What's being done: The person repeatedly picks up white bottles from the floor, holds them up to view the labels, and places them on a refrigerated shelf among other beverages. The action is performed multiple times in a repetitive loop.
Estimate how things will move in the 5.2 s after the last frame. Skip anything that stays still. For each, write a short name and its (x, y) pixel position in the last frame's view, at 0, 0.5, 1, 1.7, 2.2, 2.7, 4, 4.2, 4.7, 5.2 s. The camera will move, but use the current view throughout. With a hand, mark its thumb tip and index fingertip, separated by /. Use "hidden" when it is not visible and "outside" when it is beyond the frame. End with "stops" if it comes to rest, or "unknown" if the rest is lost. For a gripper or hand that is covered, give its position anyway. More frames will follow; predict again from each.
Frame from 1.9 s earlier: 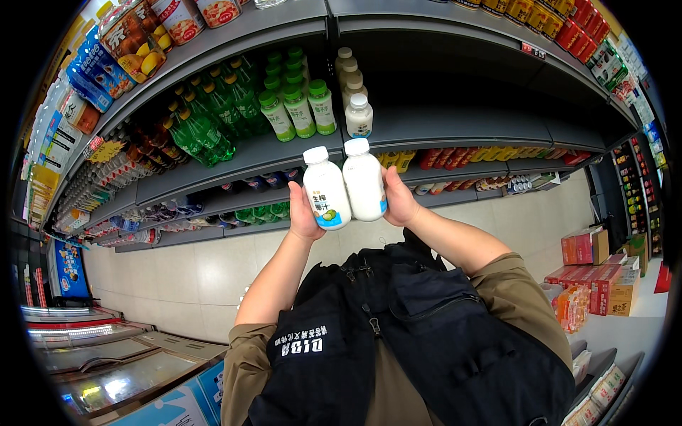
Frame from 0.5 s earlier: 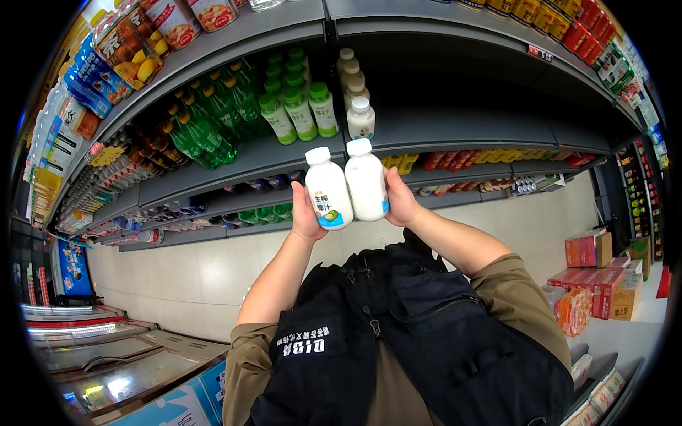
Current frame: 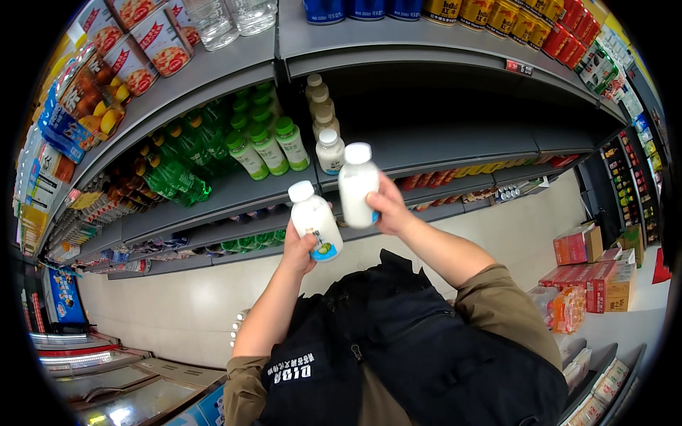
white coconut drink bottle: (359, 187) (351, 96) (340, 88) stops
white coconut drink bottle: (315, 223) (326, 252) (327, 261) (366, 190) (391, 146) (363, 113) hidden hidden hidden hidden
white coconut drink bottle: hidden hidden hidden hidden hidden hidden (257, 321) (257, 321) (258, 319) (260, 302)
left hand: (312, 236)/(316, 201) (331, 263)/(318, 237) (334, 275)/(318, 250) (374, 213)/(348, 176) (397, 163)/(371, 132) (395, 211)/(387, 185) (316, 360)/(315, 360) (311, 362)/(311, 361) (271, 318)/(266, 315) (278, 304)/(275, 300)
right hand: (369, 195)/(356, 166) (343, 106)/(360, 85) (334, 102)/(350, 80) (350, 113)/(362, 92) (393, 173)/(386, 138) (364, 132)/(370, 101) (386, 211)/(380, 208) (343, 266)/(337, 262) (324, 284)/(322, 281) (284, 299)/(269, 287)

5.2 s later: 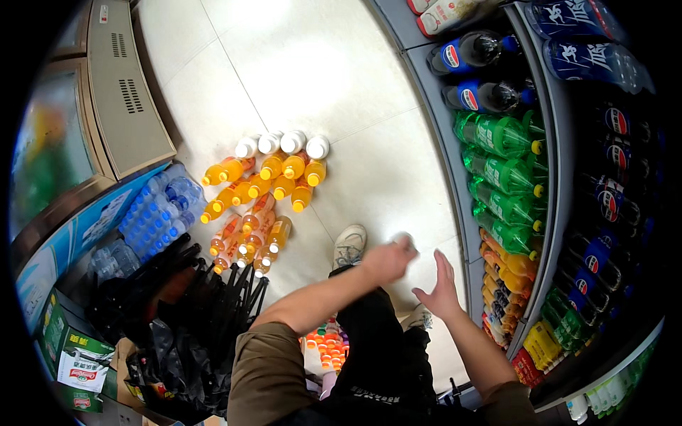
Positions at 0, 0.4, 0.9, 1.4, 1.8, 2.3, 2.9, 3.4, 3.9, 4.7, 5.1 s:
white coconut drink bottle: (403, 245) (447, 272) (447, 289) (483, 352) outside outside outside outside stops
white coconut drink bottle: (318, 147) (318, 147) (317, 144) (409, 257) (495, 424) outside outside outside stops
left hand: (402, 268)/(407, 256) (409, 217)/(408, 190) (317, 146)/(314, 142) (397, 262)/(406, 227) (512, 415)/(518, 398) outside outside outside outside outside outside
right hand: (420, 287)/(437, 253) (434, 284)/(454, 258) (432, 301)/(451, 279) (454, 347)/(481, 320) outside/(532, 412) outside outside outside outside outside outside

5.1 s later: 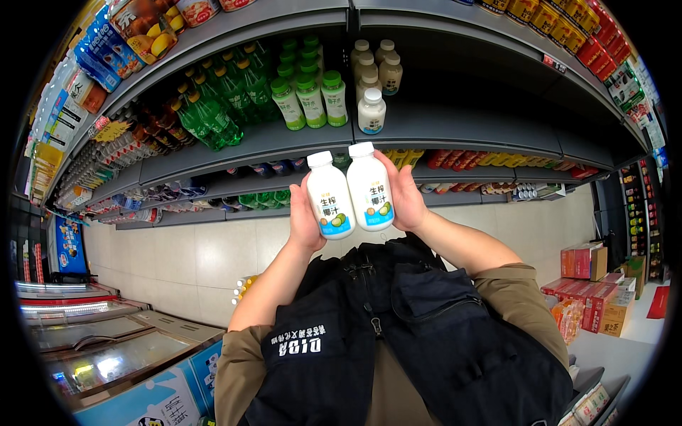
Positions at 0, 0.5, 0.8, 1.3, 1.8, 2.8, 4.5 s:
left hand: (289, 183)/(323, 167) (287, 184)/(322, 167) (294, 182)/(324, 168) (320, 188)/(324, 164) (305, 184)/(327, 169) (292, 179)/(327, 169) (291, 179)/(326, 168)

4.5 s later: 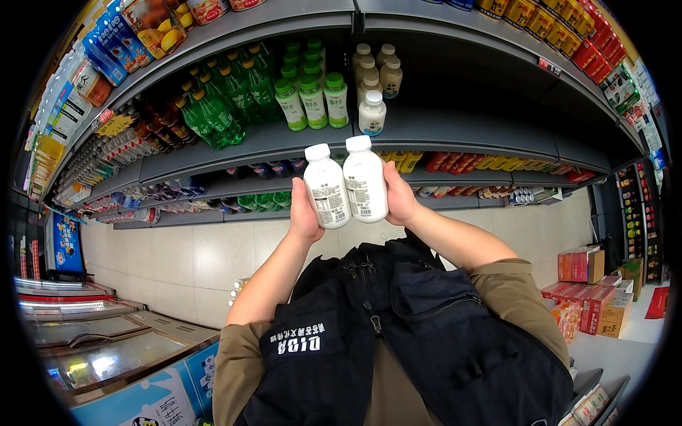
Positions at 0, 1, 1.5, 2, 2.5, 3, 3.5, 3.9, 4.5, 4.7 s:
white coconut drink bottle: hidden hidden (366, 181) (368, 179) (393, 183) (400, 112) (392, 96) (389, 97) stops
white coconut drink bottle: (326, 189) (328, 189) (329, 189) (333, 187) (365, 179) (387, 178) (396, 195) (394, 194) (397, 188) (393, 180)
left hand: (293, 177)/(328, 167) (293, 177)/(329, 166) (294, 176)/(330, 165) (313, 185)/(328, 166) (364, 179)/(350, 155) (390, 195)/(362, 164) (401, 221)/(379, 186) (400, 221)/(380, 186) (404, 216)/(382, 179) (401, 208)/(377, 174)

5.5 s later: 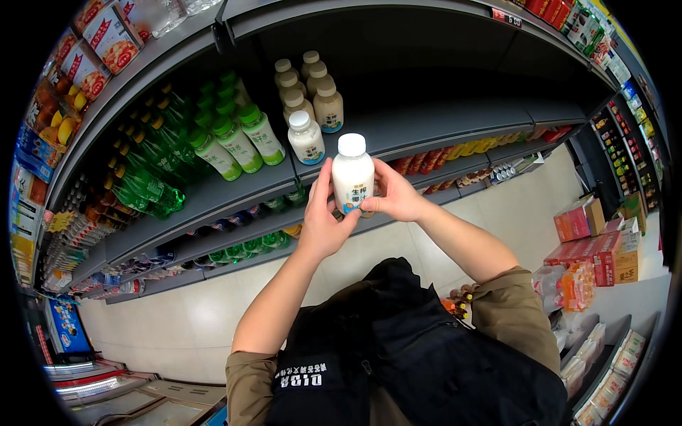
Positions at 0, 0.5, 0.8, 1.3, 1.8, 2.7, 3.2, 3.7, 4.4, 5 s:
white coconut drink bottle: (353, 176) (349, 129) (340, 128) (329, 127) (337, 131) stops
white coconut drink bottle: hidden hidden hidden hidden (240, 339) (240, 339) (239, 338) (211, 312) (244, 284) (344, 251)
white coconut drink bottle: hidden hidden hidden hidden (237, 349) (237, 349) (238, 346) (205, 352) (226, 322) (304, 271)
left hand: (358, 211)/(329, 161) (374, 190)/(347, 154) (372, 185)/(345, 152) (364, 186)/(337, 153) (301, 301)/(298, 297) (236, 355)/(232, 350) (240, 348)/(239, 346) (211, 356)/(203, 353) (201, 320)/(198, 299) (278, 234)/(310, 235)
right hand: (362, 206)/(355, 160) (355, 156)/(354, 119) (349, 153)/(348, 116) (340, 154)/(343, 121) (359, 243)/(340, 229) (238, 333)/(234, 335) (243, 334)/(240, 338) (218, 309)/(208, 306) (233, 239)/(221, 242) (335, 200)/(319, 219)

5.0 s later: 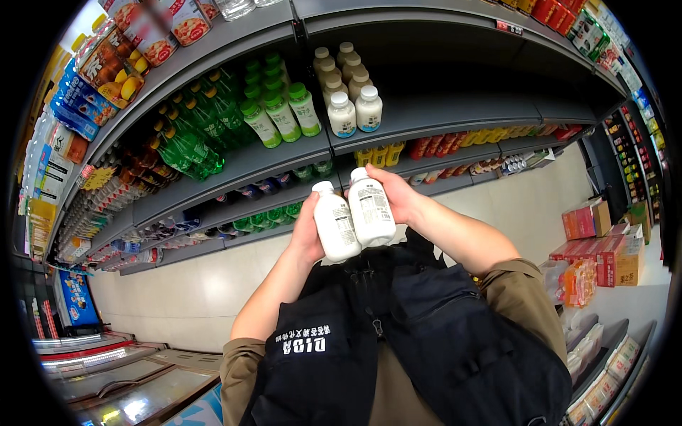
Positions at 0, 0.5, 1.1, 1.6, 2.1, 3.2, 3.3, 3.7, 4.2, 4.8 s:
white coconut drink bottle: (371, 209) (374, 210) (353, 200) (350, 200) (347, 192) (343, 187) (344, 187) hidden hidden hidden
white coconut drink bottle: (336, 224) (344, 232) (318, 214) (313, 206) (313, 203) (309, 201) stops
left hand: (316, 191)/(343, 194) (317, 211)/(347, 206) (300, 201)/(321, 192) (301, 199)/(317, 188) (301, 193)/(312, 180) (275, 186)/(309, 175) (275, 188)/(309, 176) stops
right hand: (366, 166)/(352, 181) (369, 176)/(350, 195) (356, 188)/(339, 176) (356, 181)/(339, 173) (355, 181)/(342, 164) (356, 177)/(343, 157) (357, 178)/(343, 157) unknown

